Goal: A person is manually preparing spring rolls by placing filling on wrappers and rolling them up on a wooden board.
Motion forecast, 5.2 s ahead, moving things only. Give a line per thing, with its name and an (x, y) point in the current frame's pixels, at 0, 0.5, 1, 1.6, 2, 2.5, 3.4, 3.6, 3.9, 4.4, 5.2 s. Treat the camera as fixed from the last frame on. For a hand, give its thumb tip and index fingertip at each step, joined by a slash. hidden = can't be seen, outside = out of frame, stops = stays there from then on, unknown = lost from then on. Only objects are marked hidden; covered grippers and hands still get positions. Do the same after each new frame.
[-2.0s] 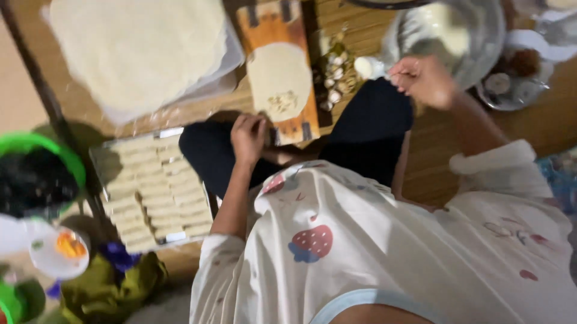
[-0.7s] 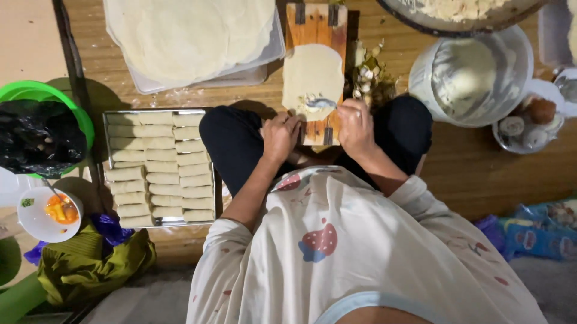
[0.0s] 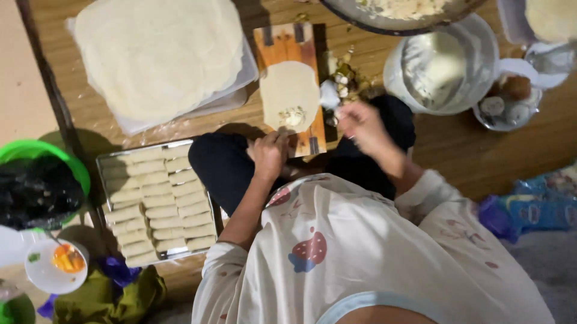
metal spoon: (333, 101) (460, 70) (416, 86) (311, 115) (291, 121) (427, 85) (408, 100) stops
filled spring roll wrapper: (290, 96) (288, 91) (289, 95) (285, 98) (279, 102) stops
left hand: (286, 138)/(284, 137) (283, 136)/(282, 131) (287, 137)/(286, 134) (283, 140)/(284, 140) (282, 141)/(285, 141) (277, 135)/(277, 134) (275, 138)/(268, 126) (266, 124)/(264, 123) (267, 122)/(263, 124) (264, 119)/(260, 120) (298, 122)/(298, 120)
right hand: (340, 118)/(340, 113) (437, 56)/(439, 51) (417, 90)/(415, 85) (325, 121)/(323, 120) (303, 126)/(304, 126) (440, 85)/(440, 85) (296, 124)/(297, 123) (294, 114)/(296, 113) (296, 115)/(299, 111) (295, 114)/(299, 108) (312, 114)/(320, 109)

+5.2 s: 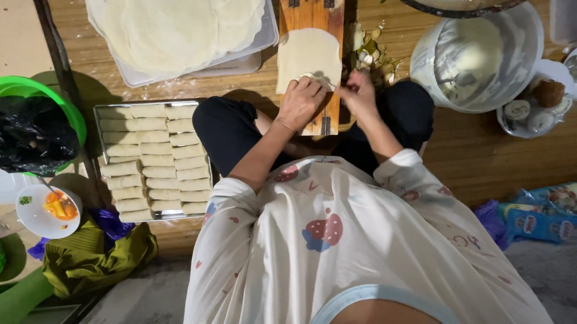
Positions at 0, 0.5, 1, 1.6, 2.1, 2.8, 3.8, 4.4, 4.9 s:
filled spring roll wrapper: (309, 60) (300, 58) (291, 52) (291, 46) (303, 48) (308, 49) (293, 59) (291, 57) (289, 58)
hinged wooden board: (310, 62) (306, 62) (301, 60) (298, 63) (306, 62) stops
left hand: (325, 91)/(326, 89) (320, 86)/(319, 89) (301, 88)/(299, 80) (300, 69)/(306, 67) (315, 67)/(307, 73) (305, 64)/(301, 65) (269, 90)/(258, 90) (274, 85)/(271, 85) (294, 93)/(292, 82)
right hand: (339, 86)/(348, 81) (322, 123)/(335, 111) (305, 125)/(323, 100) (308, 122)/(323, 98) (325, 124)/(333, 99) (320, 102)/(319, 91) (299, 75)/(299, 76) (283, 92)/(285, 91) (290, 54)/(291, 37)

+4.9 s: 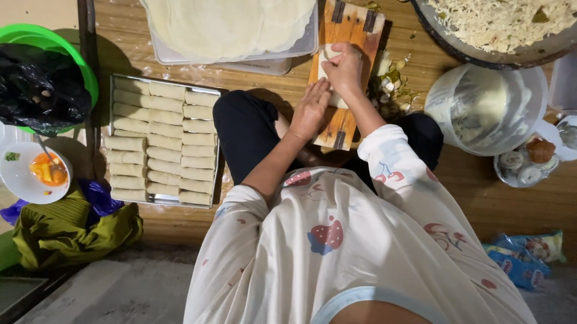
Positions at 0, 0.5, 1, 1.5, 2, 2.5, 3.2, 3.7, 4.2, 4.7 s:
filled spring roll wrapper: (328, 68) (330, 71) (331, 72) (340, 74) (336, 72) (335, 77) (342, 73) (346, 73) (347, 70) (349, 69)
left hand: (327, 102)/(328, 92) (327, 104)/(328, 96) (334, 108)/(330, 94) (339, 107)/(334, 97) (322, 93)/(326, 80) (327, 77)/(333, 56) (332, 93)/(326, 86) (335, 100)/(338, 95) (332, 86)/(336, 82) (339, 97)/(342, 81)
right hand: (329, 65)/(333, 49) (332, 71)/(338, 55) (334, 72)/(338, 65) (361, 83)/(363, 80) (335, 67)/(338, 67) (340, 67)/(342, 70) (351, 95)/(357, 87) (343, 106)/(346, 97) (357, 90)/(350, 88) (345, 100)/(348, 81)

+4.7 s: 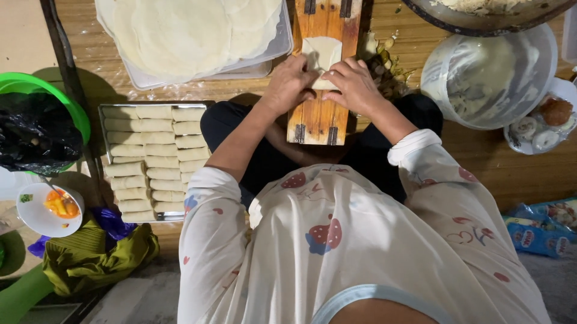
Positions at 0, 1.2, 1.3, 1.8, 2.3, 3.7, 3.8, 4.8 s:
filled spring roll wrapper: (322, 64) (328, 58) (326, 58) (325, 51) (327, 44) (318, 108) (317, 112) (281, 133)
left hand: (316, 95)/(316, 78) (321, 77)/(318, 56) (309, 75)/(319, 55) (304, 53)/(320, 41) (302, 56)/(308, 31) (306, 104)/(306, 105) (306, 109)/(304, 110) (264, 123)/(266, 122)
right hand: (324, 97)/(324, 77) (329, 76)/(328, 61) (333, 80)/(327, 58) (339, 53)/(332, 41) (335, 63)/(333, 32) (327, 120)/(324, 103) (327, 122)/(327, 107) (290, 136)/(286, 124)

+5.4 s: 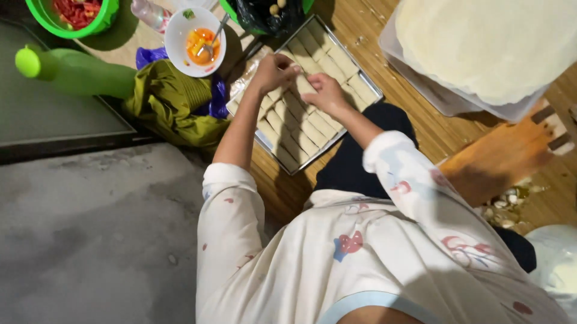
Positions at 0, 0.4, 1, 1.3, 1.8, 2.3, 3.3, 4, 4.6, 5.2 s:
filled spring roll wrapper: (303, 83) (283, 57) hidden hidden hidden hidden hidden hidden hidden hidden
plain round wrapper: hidden hidden hidden hidden (480, 36) (478, 32) (547, 114) (550, 234) (529, 248) (549, 214)
left hand: (298, 70)/(293, 67) (277, 46)/(270, 40) (340, 56)/(337, 55) (460, 22)/outside (477, 15)/outside (468, 16)/(469, 7) outside/(572, 138) (547, 230)/(544, 213) (491, 211)/(505, 214) (510, 180)/(515, 175)
right hand: (306, 99)/(308, 82) (282, 71)/(288, 58) (361, 78)/(358, 71) (479, 24)/(475, 27) outside/(488, 1) (480, 5)/(491, 3) outside (552, 250)/(557, 247) (564, 273)/(572, 262) outside

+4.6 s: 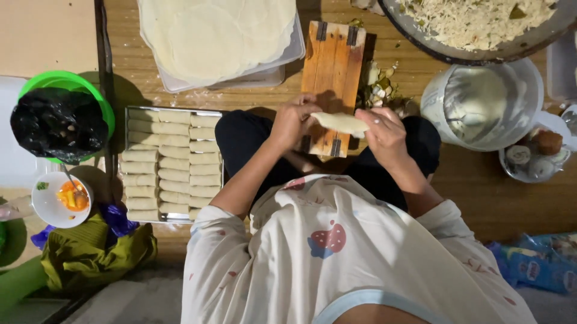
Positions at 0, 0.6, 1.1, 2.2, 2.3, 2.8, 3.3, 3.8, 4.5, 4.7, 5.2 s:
plain round wrapper: (340, 123) (334, 90) (355, 47) (347, 93) stops
pinch of shredded filling: hidden hidden hidden hidden hidden hidden hidden (421, 2) outside (433, 4) outside
left hand: (318, 119)/(323, 113) (309, 89)/(309, 83) (325, 49)/(328, 37) (315, 136)/(315, 110) (316, 135)/(315, 105) (320, 131)/(312, 105) stops
right hand: (364, 118)/(356, 109) (357, 81)/(352, 71) (383, 52)/(381, 39) (433, 51)/(429, 48) (452, 29)/(446, 22) outside outside (420, 12)/(415, 2) outside outside outside

